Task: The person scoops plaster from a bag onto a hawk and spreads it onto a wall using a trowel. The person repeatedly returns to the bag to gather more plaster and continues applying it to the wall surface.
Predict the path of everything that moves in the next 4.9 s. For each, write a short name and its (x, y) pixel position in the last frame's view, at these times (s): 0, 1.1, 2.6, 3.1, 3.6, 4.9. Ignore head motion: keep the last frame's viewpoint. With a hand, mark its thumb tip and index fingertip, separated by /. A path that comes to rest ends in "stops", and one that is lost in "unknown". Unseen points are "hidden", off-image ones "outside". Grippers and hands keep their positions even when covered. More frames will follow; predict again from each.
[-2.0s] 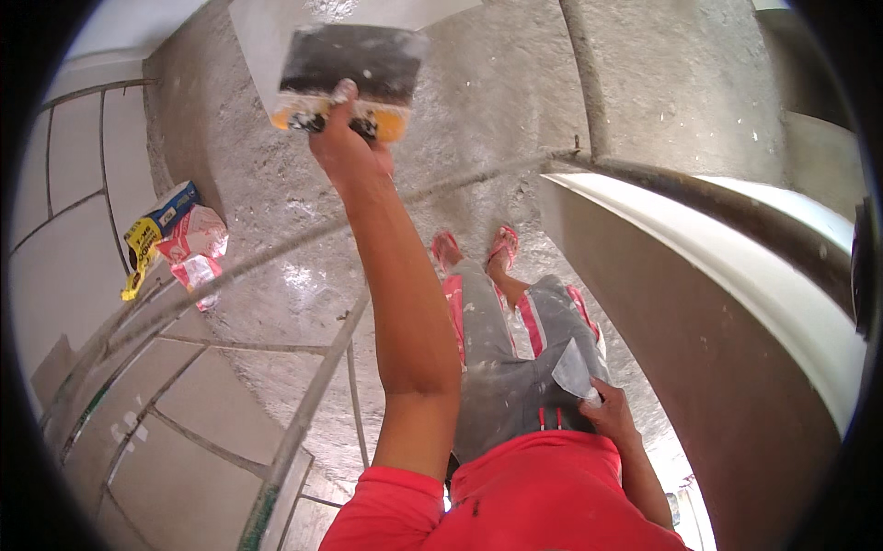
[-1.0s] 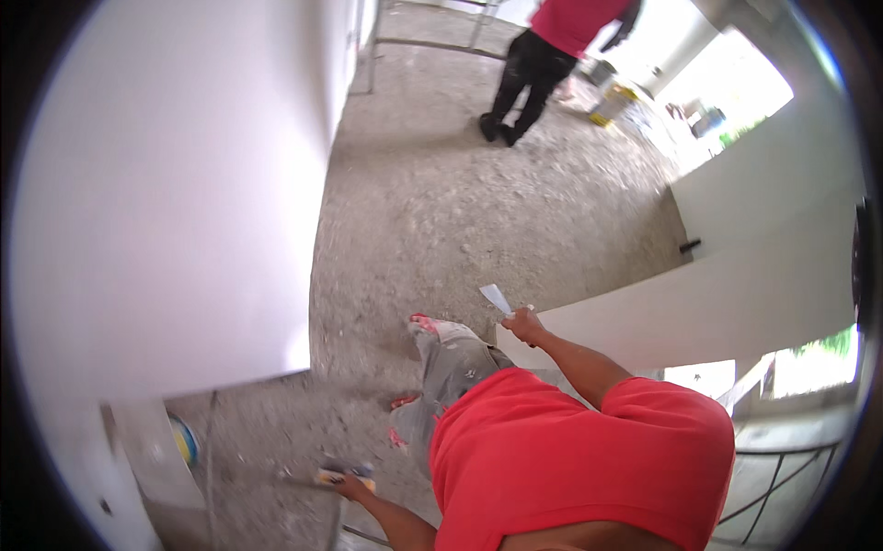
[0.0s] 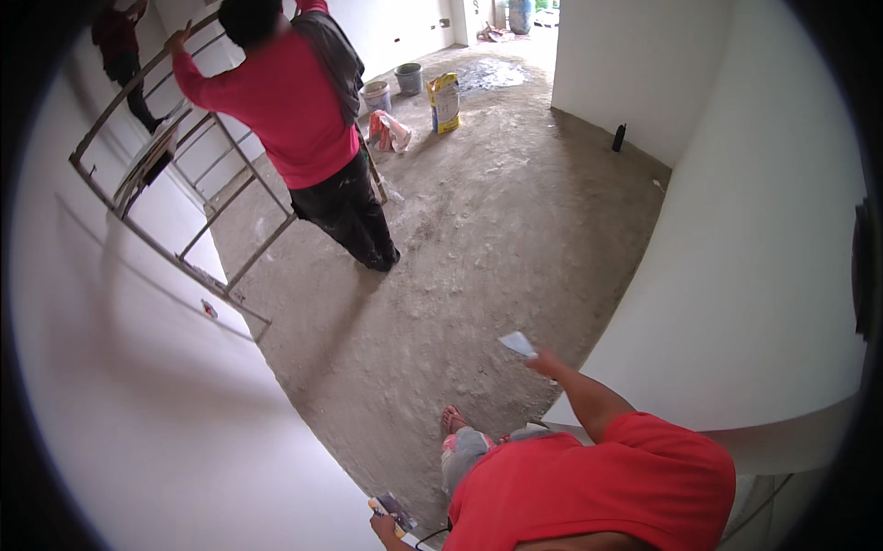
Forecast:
wide scraper with yellow and black grip: (393, 514) (407, 278) (418, 154) (413, 136) (432, 147) (428, 111)
small metal putty knife: (520, 346) (582, 248) (502, 91) (485, 68) hidden (477, 76)
left hand: (395, 515)/(384, 514) (405, 281)/(397, 281) (417, 153)/(412, 158) (415, 137)/(411, 142) (438, 145)/(433, 152) (430, 110)/(427, 116)
right hand: (526, 364)/(533, 363) (579, 262)/(583, 269) (505, 97)/(509, 100) (486, 73)/(492, 75) (492, 102)/(497, 103) (474, 83)/(477, 83)

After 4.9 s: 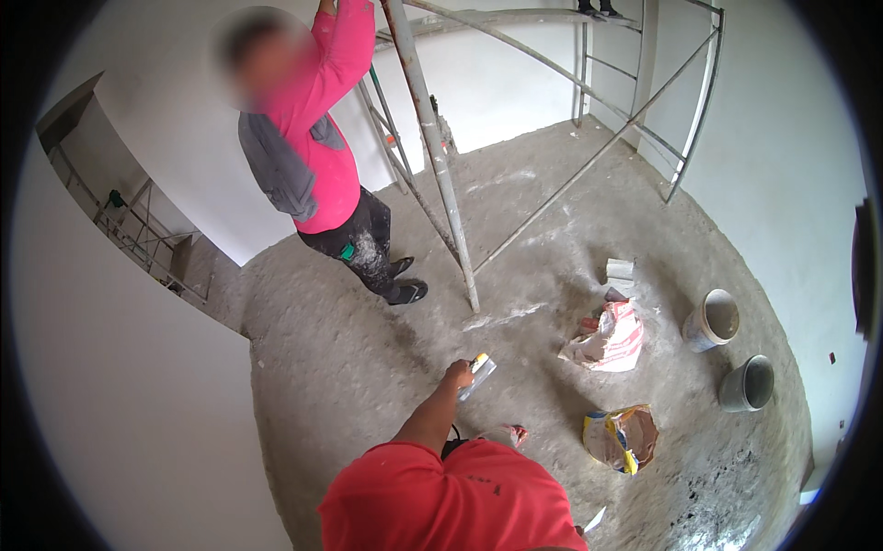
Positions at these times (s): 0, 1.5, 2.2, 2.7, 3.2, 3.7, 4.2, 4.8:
wide scraper with yellow and black grip: (477, 375) (608, 409) (619, 427) (633, 437) (609, 429) (612, 423) (612, 424) (613, 432)
small metal putty knife: (593, 522) (610, 550) outside outside outside outside outside outside
left hand: (468, 376)/(468, 369) (608, 412)/(610, 399) (621, 423)/(614, 417) (634, 438)/(626, 434) (615, 436)/(607, 438) (617, 428)/(610, 430) (618, 425)/(609, 424) (622, 431)/(618, 429)
right hand: (581, 508)/(575, 515) outside outside outside outside stops

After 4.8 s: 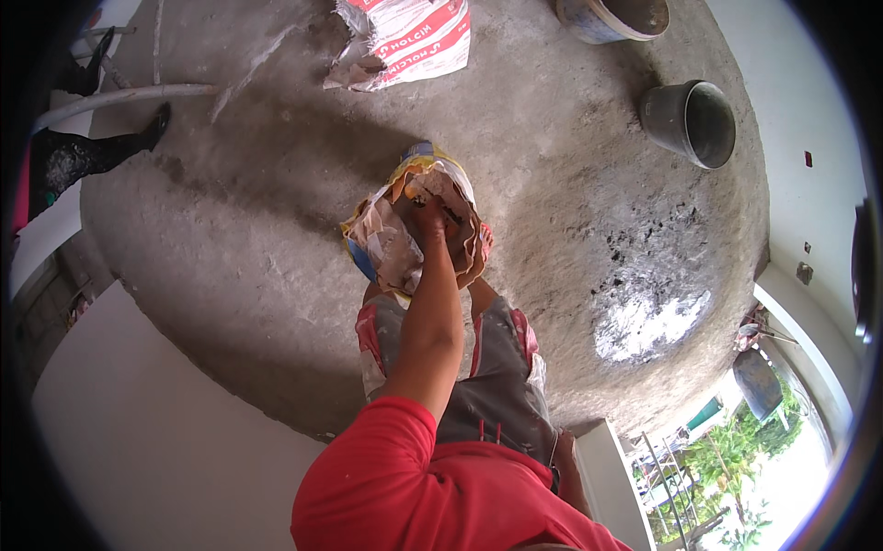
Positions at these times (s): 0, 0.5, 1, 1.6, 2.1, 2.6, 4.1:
wide scraper with yellow and black grip: (425, 201) (432, 218) (417, 232) (432, 216) (426, 216) (428, 192) (428, 236)
small metal putty knife: (556, 444) (565, 399) (570, 396) (569, 401) hidden hidden (566, 397)
left hand: (440, 198)/(435, 193) (428, 222)/(427, 213) (411, 236)/(403, 228) (442, 220)/(432, 222) (431, 213)/(422, 217) (436, 199)/(430, 202) (409, 240)/(405, 228)
right hand: (547, 433)/(550, 434) (557, 418)/(554, 423) (563, 411)/(562, 419) (562, 418)/(560, 425) (560, 417)/(556, 418) (558, 427)/(557, 424) (556, 413)/(555, 421)

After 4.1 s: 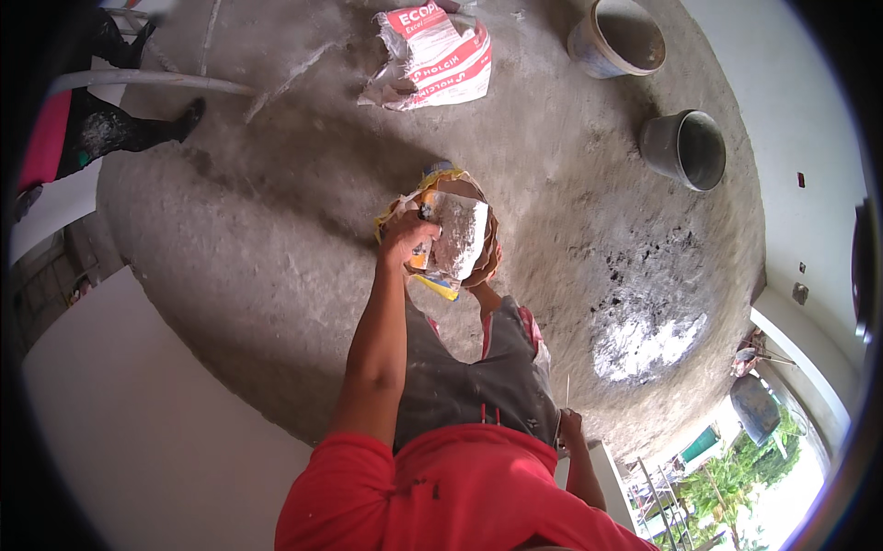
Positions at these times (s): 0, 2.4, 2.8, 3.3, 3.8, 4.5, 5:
wide scraper with yellow and black grip: (450, 233) (132, 343) (105, 319) (83, 292) (65, 278) (65, 275) (61, 272)
small metal putty knife: (567, 394) (115, 208) (97, 198) (83, 189) (76, 195) (69, 202) (56, 235)
left hand: (435, 234)/(430, 226) (134, 350)/(134, 346) (106, 326)/(107, 322) (83, 299)/(85, 296) (66, 284)/(67, 281) (65, 282)/(66, 279) (61, 276)/(62, 274)
right hand: (558, 409)/(557, 417) (121, 213)/(123, 209) (135, 218)/(135, 216) (84, 190)/(85, 193) (88, 203)/(89, 201) (70, 207)/(71, 205) (54, 237)/(57, 232)

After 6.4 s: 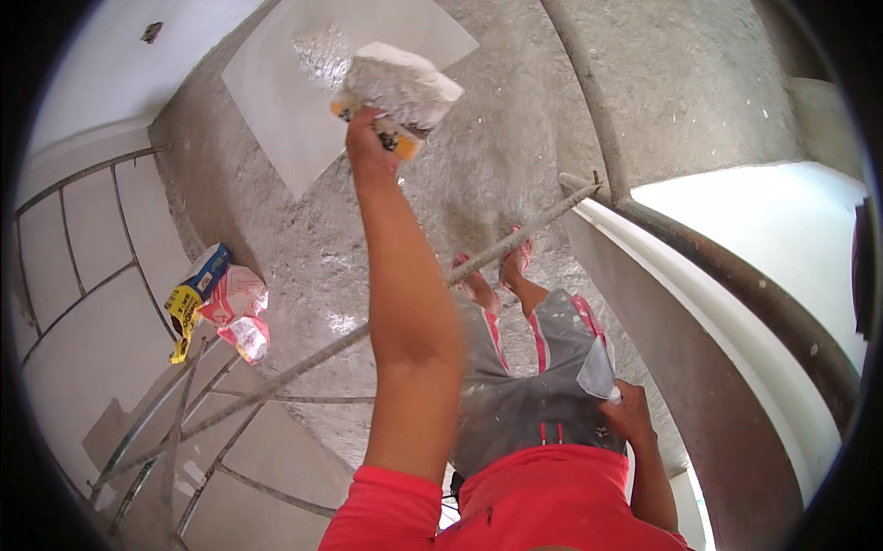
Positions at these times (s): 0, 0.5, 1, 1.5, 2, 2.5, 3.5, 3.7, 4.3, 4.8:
wide scraper with yellow and black grip: (396, 98) (309, 108) (304, 88) (288, 46) (311, 62) (328, 91) (244, 152) (294, 219) (409, 336) (486, 351)
small metal putty knife: (599, 373) (605, 353) (594, 347) (589, 351) (587, 358) (578, 351) (608, 334) (606, 353) (610, 409) (621, 432)
left hand: (380, 107)/(380, 91) (297, 110)/(301, 107) (306, 81)/(301, 91) (282, 56)/(284, 50) (303, 75)/(303, 68) (322, 93)/(324, 77) (236, 167)/(242, 169) (288, 235)/(290, 229) (414, 356)/(395, 334) (486, 358)/(479, 351)
right hand: (604, 404)/(607, 391) (595, 382)/(600, 387) (580, 380)/(586, 386) (573, 385)/(578, 392) (564, 386)/(571, 384) (564, 383)/(574, 382) (611, 373)/(614, 364) (610, 384)/(612, 374) (612, 429)/(615, 423) (615, 455)/(619, 447)

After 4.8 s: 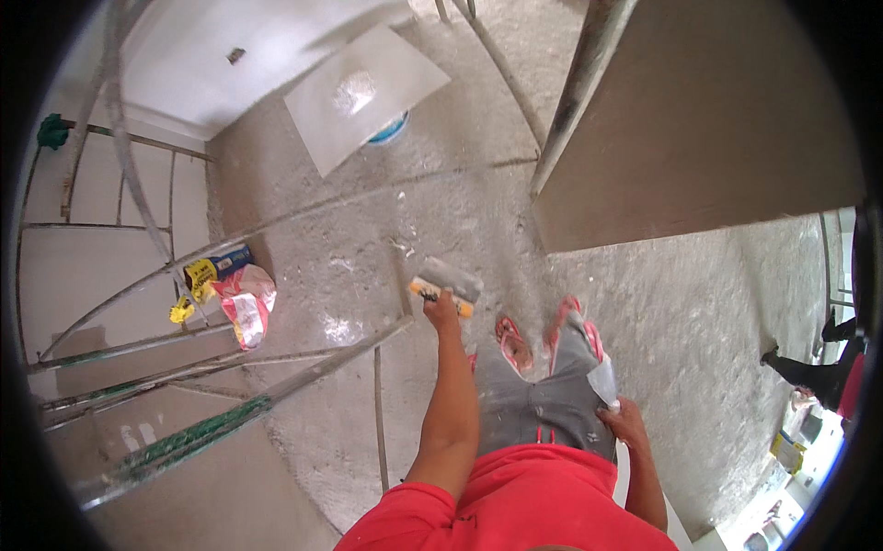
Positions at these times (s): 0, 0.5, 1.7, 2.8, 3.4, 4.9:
wide scraper with yellow and black grip: (447, 287) (422, 359) (575, 295) (751, 373) (758, 431) (779, 447)
small metal putty knife: (606, 384) (629, 404) (617, 462) (668, 497) (659, 506) (716, 530)
left hand: (446, 291)/(441, 290) (423, 362)/(411, 354) (573, 300)/(571, 285) (752, 372)/(751, 366) (760, 430)/(761, 425) (781, 447)/(782, 441)
right hand: (604, 414)/(608, 409) (618, 419)/(616, 430) (597, 469)/(591, 472) (663, 494)/(658, 494) (661, 500)/(659, 501) (714, 530)/(712, 530)

